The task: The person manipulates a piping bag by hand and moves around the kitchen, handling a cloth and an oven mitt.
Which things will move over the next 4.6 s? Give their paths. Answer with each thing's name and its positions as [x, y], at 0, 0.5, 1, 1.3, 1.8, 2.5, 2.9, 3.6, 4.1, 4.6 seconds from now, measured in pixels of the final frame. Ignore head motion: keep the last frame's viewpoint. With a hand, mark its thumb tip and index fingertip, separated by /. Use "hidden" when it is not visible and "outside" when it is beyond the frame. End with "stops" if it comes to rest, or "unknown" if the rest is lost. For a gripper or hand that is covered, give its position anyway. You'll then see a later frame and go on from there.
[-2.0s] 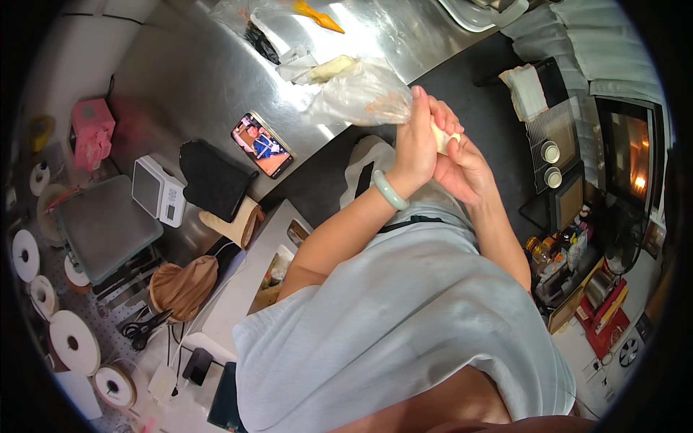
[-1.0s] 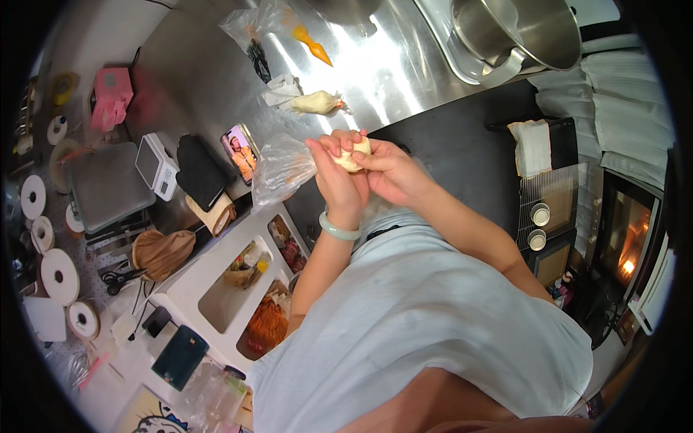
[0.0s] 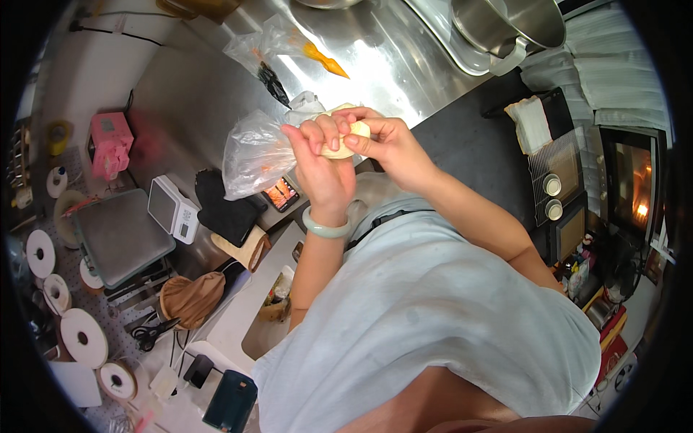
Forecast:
clear piping bag with cream filling: [305, 145] [298, 177] [313, 159] [316, 159] [325, 158] [325, 153] [337, 149] [335, 152] [338, 156] [342, 153]
left hand: [279, 126]/[313, 150] [273, 155]/[299, 177] [298, 143]/[321, 145] [306, 144]/[333, 148] [310, 143]/[339, 152] [308, 132]/[332, 146] [326, 127]/[348, 144] [321, 128]/[339, 147] [328, 136]/[350, 151] [331, 131]/[351, 152]
right hand: [354, 137]/[340, 137] [337, 177]/[331, 182] [343, 159]/[338, 156] [352, 147]/[342, 148] [357, 159]/[356, 156] [360, 150]/[352, 151] [362, 155]/[353, 159] [367, 152]/[356, 155] [363, 164]/[357, 168] [373, 151]/[362, 155]

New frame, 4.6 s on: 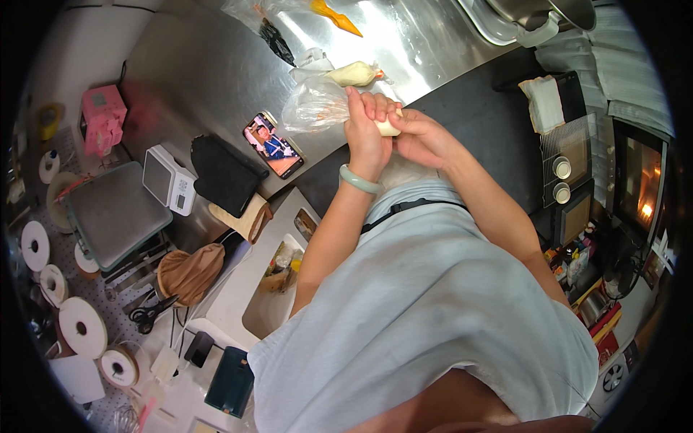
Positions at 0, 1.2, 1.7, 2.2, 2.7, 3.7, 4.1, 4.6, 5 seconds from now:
clear piping bag with cream filling: [355, 114] [358, 113] [351, 120] [342, 119] [345, 114] [364, 98] [421, 105] [437, 101] [433, 101]
left hand: [342, 89]/[365, 114] [349, 86]/[371, 110] [344, 96]/[367, 115] [333, 95]/[356, 113] [329, 93]/[350, 111] [389, 96]/[390, 120] [413, 107]/[422, 127] [418, 124]/[427, 137] [404, 129]/[410, 137]
right hand: [391, 113]/[378, 117] [395, 112]/[380, 118] [395, 108]/[373, 114] [386, 116]/[372, 117] [381, 124]/[373, 124] [395, 115]/[386, 91] [427, 66]/[416, 98] [447, 43]/[449, 71] [450, 39]/[448, 71]

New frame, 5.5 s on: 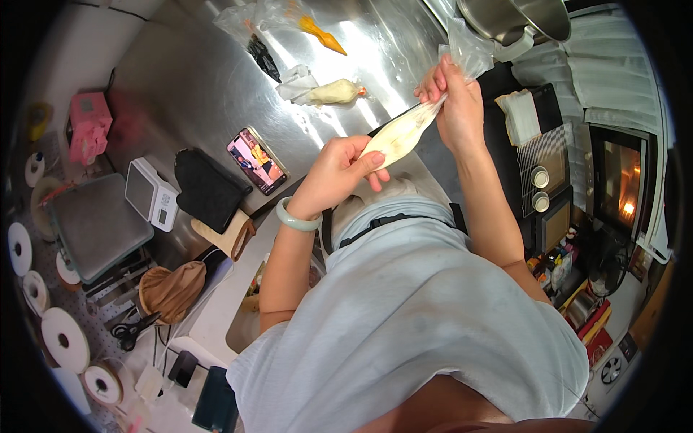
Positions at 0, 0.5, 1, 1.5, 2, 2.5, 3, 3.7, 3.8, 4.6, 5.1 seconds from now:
clear piping bag with cream filling: [420, 119] [424, 117] [407, 125] [451, 109] [399, 89] [345, 114] [323, 97] [358, 75] [358, 76] [343, 85] [325, 94]
left hand: [385, 151]/[389, 159] [386, 161]/[389, 158] [405, 142]/[407, 153] [418, 141]/[416, 164] [386, 118]/[392, 114] [329, 77]/[360, 115] [278, 67]/[329, 75] [333, 43]/[348, 79] [337, 45]/[351, 82] [346, 68]/[377, 96] [335, 73]/[370, 103]
right hand: [448, 57]/[442, 87] [454, 54]/[448, 84] [407, 79]/[408, 117] [481, 33]/[474, 80] [398, 78]/[377, 99] [363, 136]/[368, 163] [364, 140]/[362, 118] [396, 126]/[399, 126] [393, 122]/[394, 124] [377, 121]/[368, 109] [376, 120]/[365, 119]

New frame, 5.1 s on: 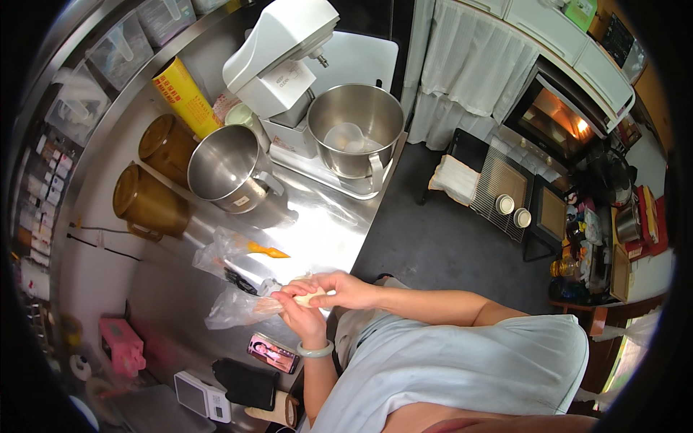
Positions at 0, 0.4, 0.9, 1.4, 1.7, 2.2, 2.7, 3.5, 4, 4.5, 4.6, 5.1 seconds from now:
clear piping bag with cream filling: [276, 304] [282, 306] [288, 309] [322, 289] [334, 294] [335, 287] [337, 286] [327, 285] [311, 306] [295, 321] [292, 324] [287, 322]
left hand: [272, 293]/[301, 297] [278, 296]/[303, 303] [274, 296]/[298, 304] [329, 292]/[336, 298] [337, 298]/[348, 310] [336, 310]/[351, 318] [343, 313]/[348, 307] [332, 322]/[343, 324] [313, 308]/[309, 294] [259, 312]/[290, 317] [255, 314]/[285, 319] [245, 309]/[269, 318]
right hand: [312, 302]/[310, 302] [316, 310]/[305, 310] [320, 301]/[306, 306] [329, 291]/[321, 282] [322, 277]/[328, 299] [312, 241]/[331, 264] [314, 240]/[326, 264] [309, 257]/[317, 280] [302, 310]/[321, 320] [311, 327]/[332, 334] [312, 330]/[329, 334] [317, 322]/[314, 325]

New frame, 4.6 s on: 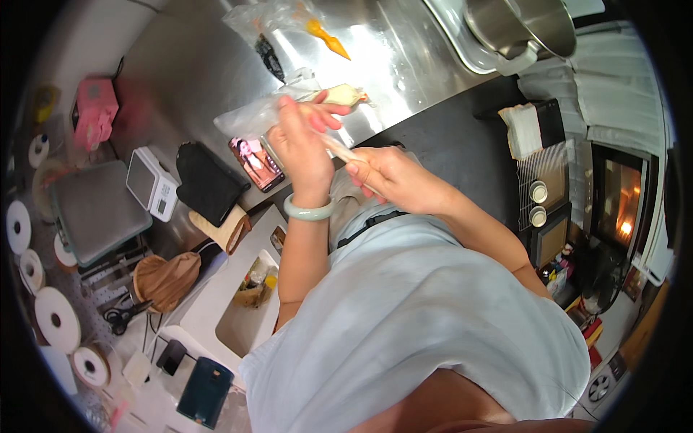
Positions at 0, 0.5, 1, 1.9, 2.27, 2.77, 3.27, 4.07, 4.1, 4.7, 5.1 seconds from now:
clear piping bag with cream filling: [325, 141] [323, 134] [413, 107] [420, 117] [396, 125] [407, 126] [364, 120] [444, 121] [445, 118] [483, 115] [354, 107]
left hand: [281, 98]/[319, 128] [273, 83]/[300, 114] [418, 80]/[428, 113] [393, 49]/[408, 93] [381, 65]/[405, 104] [418, 94]/[430, 126] [334, 68]/[376, 106] [437, 127]/[441, 146] [438, 127]/[442, 147] [452, 150]/[449, 171] [337, 84]/[361, 113]
right hand: [346, 165]/[361, 182] [362, 158]/[351, 158] [406, 138]/[394, 137] [438, 153]/[436, 135] [427, 154]/[416, 165] [409, 150]/[409, 146] [395, 163]/[401, 162] [444, 88]/[413, 115] [444, 87]/[417, 116] [515, 49]/[497, 67] [406, 119]/[403, 91]

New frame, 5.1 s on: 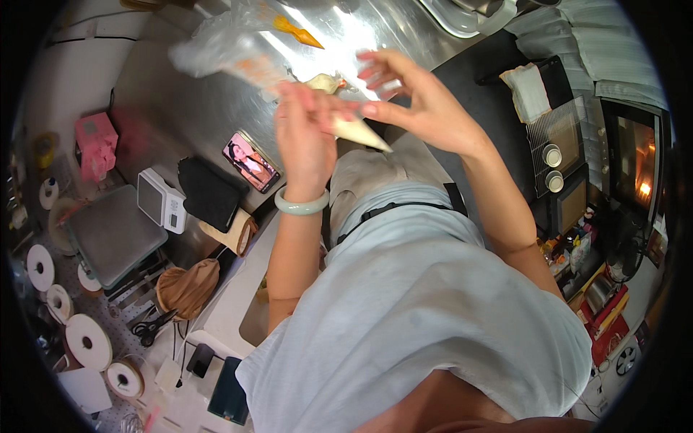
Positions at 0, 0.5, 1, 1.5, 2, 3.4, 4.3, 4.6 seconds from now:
clear piping bag with cream filling: [309, 104] [286, 93] [285, 94] [284, 96] [311, 90] [319, 103] [322, 88] [397, 113]
left hand: [286, 86]/[318, 108] [258, 75]/[302, 88] [255, 86]/[300, 95] [259, 84]/[298, 97] [290, 75]/[331, 93] [299, 98]/[337, 114] [298, 59]/[322, 84] [395, 114]/[386, 136]
right hand: [362, 106]/[361, 75] [363, 118]/[365, 115] [362, 103]/[355, 105] [359, 108]/[351, 107] [358, 108]/[341, 100] [355, 123]/[342, 117] [382, 129]/[379, 126] [393, 101]/[377, 103]

